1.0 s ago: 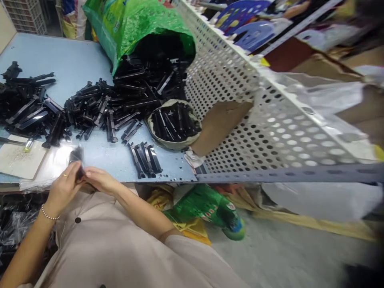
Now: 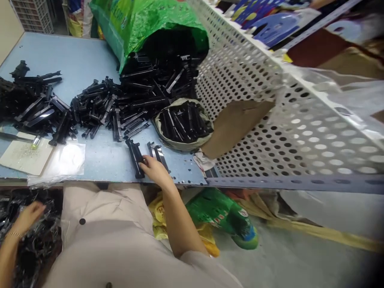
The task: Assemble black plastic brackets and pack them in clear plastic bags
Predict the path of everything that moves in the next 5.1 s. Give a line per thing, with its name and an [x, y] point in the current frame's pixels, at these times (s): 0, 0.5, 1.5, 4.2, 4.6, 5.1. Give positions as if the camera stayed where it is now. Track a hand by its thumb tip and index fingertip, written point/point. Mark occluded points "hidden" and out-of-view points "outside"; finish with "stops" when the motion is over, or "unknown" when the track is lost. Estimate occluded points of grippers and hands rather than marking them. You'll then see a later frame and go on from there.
black plastic bracket pair: [136, 158] [109, 158] [86, 171] hidden hidden hidden
black plastic bracket pair: [158, 155] [158, 155] [158, 155] [151, 159] [109, 158] [76, 151]
left hand: [52, 201]/[43, 212] [74, 157]/[72, 160] [63, 162]/[68, 157] [46, 210]/[40, 220] [79, 159]/[78, 162] [77, 161]/[73, 164]
right hand: [139, 163]/[139, 159] [111, 166]/[108, 163] [91, 179]/[93, 176] [153, 167]/[152, 167] [112, 167]/[109, 167] [82, 162]/[81, 161]

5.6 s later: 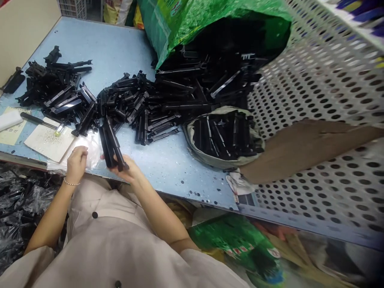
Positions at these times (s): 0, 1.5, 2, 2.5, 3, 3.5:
black plastic bracket pair: [86, 120] [86, 120] [86, 120] [86, 120] [113, 133] [139, 155]
left hand: [87, 153]/[87, 153] [31, 225]/[29, 229] [64, 159]/[62, 142] [64, 156]/[64, 147] [102, 145]/[106, 132] [129, 167]/[131, 138]
right hand: [110, 158]/[106, 159] [86, 165]/[84, 155] [75, 169]/[73, 157] [79, 156]/[78, 156] [123, 137]/[121, 133] [138, 151]/[136, 153]

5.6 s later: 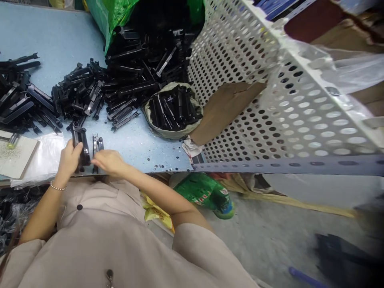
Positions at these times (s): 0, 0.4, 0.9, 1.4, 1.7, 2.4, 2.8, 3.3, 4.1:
black plastic bracket pair: [80, 146] [115, 147] stops
black plastic bracket pair: [125, 120] [128, 119] [99, 142] [76, 150] [91, 154] hidden hidden [108, 153] [108, 153]
black plastic bracket pair: hidden hidden hidden hidden [121, 111] [95, 148] [84, 145] [95, 155] hidden
black plastic bracket pair: hidden hidden hidden hidden hidden [120, 113] [120, 113] [119, 111] [93, 152]
right hand: [93, 158]/[97, 157] [123, 122]/[117, 118] [110, 134]/[106, 135] [101, 134]/[98, 135] [117, 113]/[113, 111] [103, 131]/[102, 132] [91, 166]/[94, 163] [118, 109]/[114, 107] [106, 137]/[105, 135]

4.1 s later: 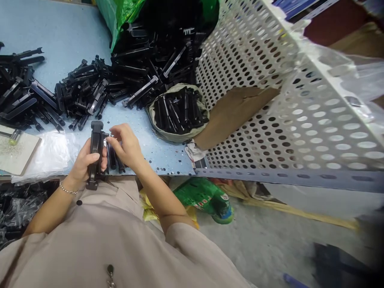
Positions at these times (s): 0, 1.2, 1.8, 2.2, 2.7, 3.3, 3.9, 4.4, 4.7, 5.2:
black plastic bracket pair: [95, 154] [88, 162] [82, 156] [86, 155] [95, 147] [72, 143] [94, 146] [86, 164] [83, 172] [43, 179]
clear plastic bag: hidden hidden hidden hidden [55, 153] [68, 156] [84, 156] [89, 146] [96, 147] [55, 167]
left hand: [101, 153]/[102, 144] [95, 149]/[101, 152] [83, 146]/[84, 142] [87, 146]/[85, 138] [83, 150]/[83, 153] [78, 154]/[75, 156] [74, 151]/[78, 146] [75, 156]/[72, 139] [77, 157]/[71, 141] [61, 201]/[67, 190]
right hand: [109, 138]/[107, 135] [96, 149]/[103, 145] [90, 171]/[94, 172] [112, 155]/[112, 144] [100, 159]/[100, 153] [88, 155]/[84, 154] [107, 160]/[96, 162] [101, 168]/[94, 177] [104, 172]/[91, 186] [80, 187]/[74, 170]

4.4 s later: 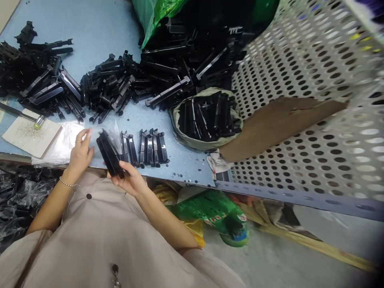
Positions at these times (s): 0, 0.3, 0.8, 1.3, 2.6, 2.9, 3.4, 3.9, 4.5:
black plastic bracket pair: [129, 149] [129, 149] [129, 149] [129, 149] [129, 149] [129, 149] [129, 149] [129, 149] [101, 141]
black plastic bracket pair: [116, 148] [116, 148] [116, 148] [117, 149] [92, 140] [81, 157] [38, 184] hidden hidden
black plastic bracket pair: [110, 154] [108, 160] [73, 157] hidden hidden hidden hidden hidden hidden
clear plastic bag: [107, 139] [115, 140] [73, 154] hidden hidden hidden hidden hidden hidden
clear plastic bag: hidden hidden hidden [71, 142] [73, 142] [71, 147] [39, 182] hidden hidden
left hand: [93, 146]/[92, 129] [95, 147]/[93, 131] [77, 187]/[84, 177] [63, 193]/[61, 186] [60, 151]/[66, 140] [63, 157]/[67, 138] [44, 207]/[47, 199] [35, 183]/[29, 188] [71, 143]/[67, 145]
right hand: [119, 161]/[110, 170] [122, 166]/[107, 178] [97, 176]/[91, 159] [122, 157]/[124, 149] [89, 150]/[88, 149] [86, 160]/[85, 161] [105, 160]/[100, 153] [134, 157]/[136, 149] [107, 152]/[104, 147]

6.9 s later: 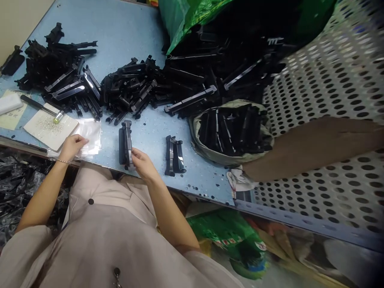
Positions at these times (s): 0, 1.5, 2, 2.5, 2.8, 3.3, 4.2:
black plastic bracket pair: [175, 155] [175, 155] [175, 155] [175, 155] [174, 156] [131, 146] [107, 135]
left hand: [88, 141]/[85, 143] [41, 189]/[42, 188] unknown
right hand: [125, 154]/[122, 151] [114, 164]/[112, 161] [138, 154]/[136, 151] [188, 155]/[186, 155] [175, 163]/[175, 162] [128, 154]/[125, 153] [106, 142]/[106, 144]

